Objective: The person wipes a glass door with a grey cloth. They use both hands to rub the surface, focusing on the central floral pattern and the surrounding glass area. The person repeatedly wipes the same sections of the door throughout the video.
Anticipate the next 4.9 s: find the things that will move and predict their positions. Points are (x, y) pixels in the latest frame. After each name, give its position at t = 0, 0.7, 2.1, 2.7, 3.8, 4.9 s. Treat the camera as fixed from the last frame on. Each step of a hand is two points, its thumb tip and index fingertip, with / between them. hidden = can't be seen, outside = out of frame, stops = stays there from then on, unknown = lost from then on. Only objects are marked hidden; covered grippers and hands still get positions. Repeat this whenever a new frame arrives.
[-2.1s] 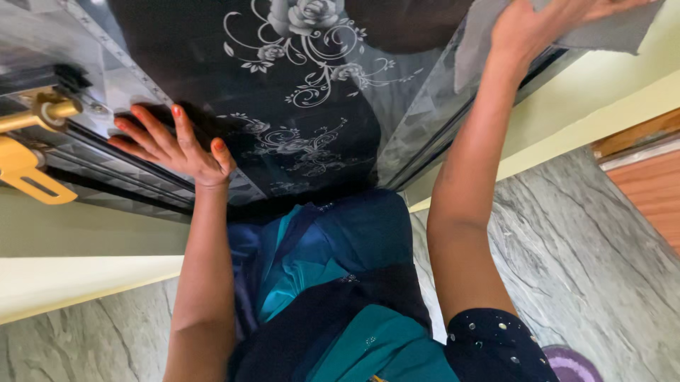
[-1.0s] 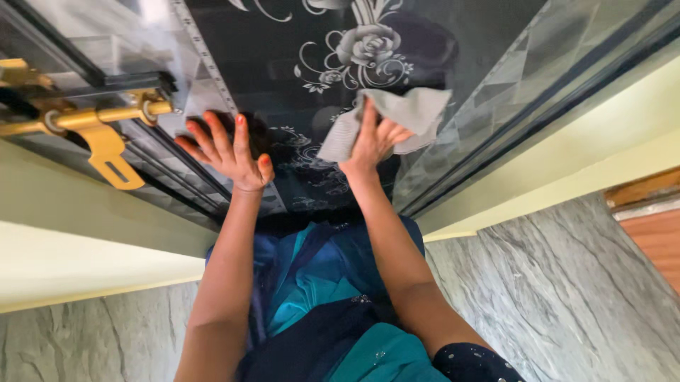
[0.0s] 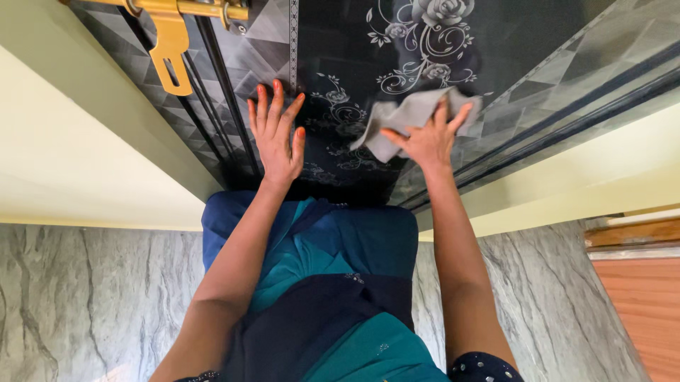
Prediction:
grey cloth: (414, 119) (269, 63) outside (435, 102) (350, 41) (608, 65)
left hand: (303, 124)/(300, 95) (288, 142)/(243, 104) outside (460, 126)/(463, 107) (385, 82)/(384, 35) (663, 81)/(645, 45)
right hand: (385, 136)/(407, 121) (224, 98)/(228, 70) (513, 107)/(562, 84) (513, 111)/(565, 88) (541, 162)/(575, 150) (535, 174)/(568, 165)

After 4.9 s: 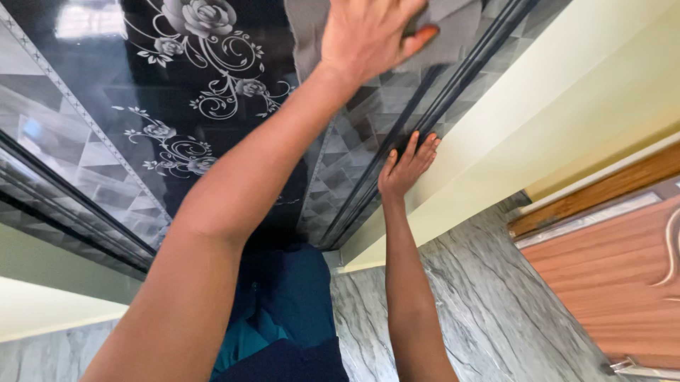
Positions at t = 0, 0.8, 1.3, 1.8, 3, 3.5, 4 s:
grey cloth: (382, 27) (396, 121) (447, 34) (440, 106) outside (86, 18) (25, 138)
left hand: (429, 31)/(402, 2) (392, 148)/(418, 127) (342, 88)/(360, 43) (175, 89)/(143, 41) (163, 99)/(133, 60) (79, 167)/outside (41, 235)/outside
right hand: (395, 151)/(417, 135) (405, 170)/(429, 155) (444, 2)/outside (429, 96)/(459, 77) outside (15, 23)/outside outside

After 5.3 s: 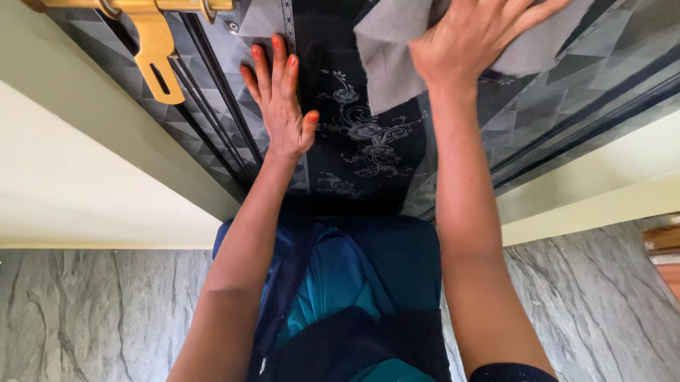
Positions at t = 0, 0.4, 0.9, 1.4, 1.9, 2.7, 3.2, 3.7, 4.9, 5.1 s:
grey cloth: (462, 34) (369, 100) (375, 152) (376, 56) (582, 10) (485, 110) outside hidden (340, 36) (260, 58)
left hand: (317, 112)/(293, 55) (318, 125)/(296, 65) (322, 127)/(302, 68) (325, 129)/(305, 74) (327, 124)/(308, 74) (332, 124)/(317, 77) (330, 117)/(316, 73) (325, 108)/(312, 65) (299, 131)/(272, 100) (267, 151)/(227, 122)
right hand: outside (318, 108)/(335, 72) (353, 161)/(358, 137) (341, 81)/(337, 31) outside (429, 106)/(491, 65) outside unknown

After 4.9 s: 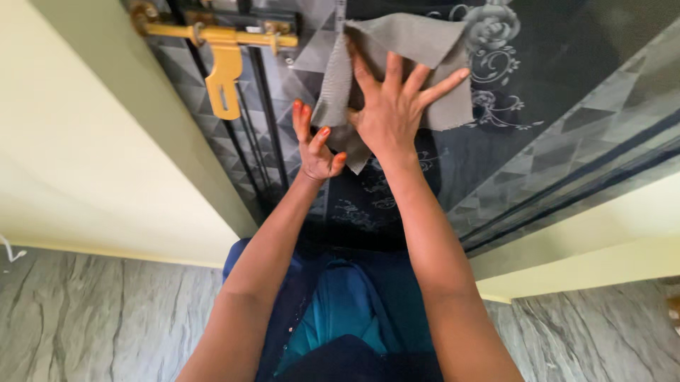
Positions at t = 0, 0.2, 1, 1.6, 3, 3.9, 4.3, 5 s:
grey cloth: (393, 80) (323, 90) (394, 183) (538, 100) (502, 183) (550, 201) (525, 245) (380, 197)
left hand: (344, 154)/(327, 125) (313, 169)/(285, 139) (319, 261)/(314, 257) outside (356, 167)/(338, 135) (359, 162)/(342, 133) (361, 164)/(342, 136) (357, 183)/(340, 150)
right hand: (355, 103)/(355, 56) (276, 112)/(274, 69) (383, 199)/(379, 175) (486, 117)/(559, 58) (483, 171)/(537, 176) (525, 195)/(572, 199) (531, 219)/(554, 235) (355, 197)/(365, 185)

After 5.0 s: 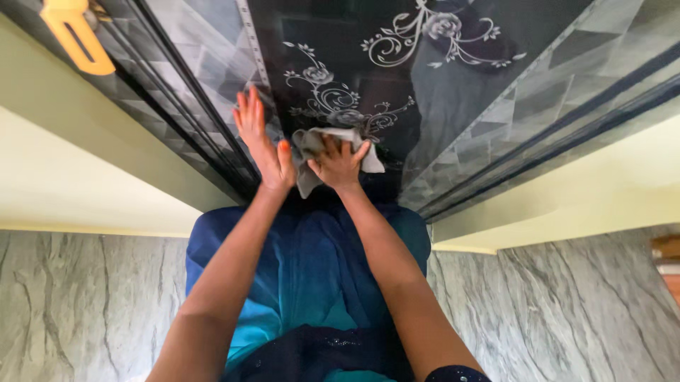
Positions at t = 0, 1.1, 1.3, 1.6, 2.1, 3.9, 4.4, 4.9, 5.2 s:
grey cloth: (336, 155) (490, 15) outside outside (261, 61) hidden (309, 23) (378, 102) outside
left hand: (283, 142)/(258, 103) (524, 61)/outside outside outside (281, 42)/outside (305, 86)/(295, 45) (263, 123)/(230, 83) (285, 109)/(261, 58) (351, 88)/(327, 39)
right hand: (308, 156)/(317, 142) (422, 147)/(454, 125) (422, 147)/(453, 125) (421, 151)/(452, 128) (426, 148)/(460, 129) unknown

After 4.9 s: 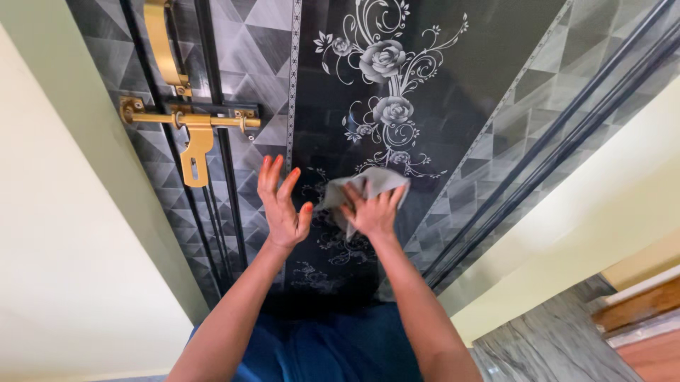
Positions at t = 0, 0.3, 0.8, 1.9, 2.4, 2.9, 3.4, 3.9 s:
grey cloth: (363, 195) (364, 63) (529, 59) (470, 110) (554, 95) (629, 82) (591, 133) (594, 133)
left hand: (312, 201)/(296, 169) (348, 186)/(331, 156) (349, 185)/(332, 155) (345, 194)/(325, 159) (345, 193)/(334, 163) (342, 188)/(330, 160) (453, 169)/(451, 115) (451, 59)/(488, 39)
right hand: (338, 203)/(344, 179) (308, 87)/(328, 31) (536, 26)/(564, 17) (419, 104)/(467, 69) unknown

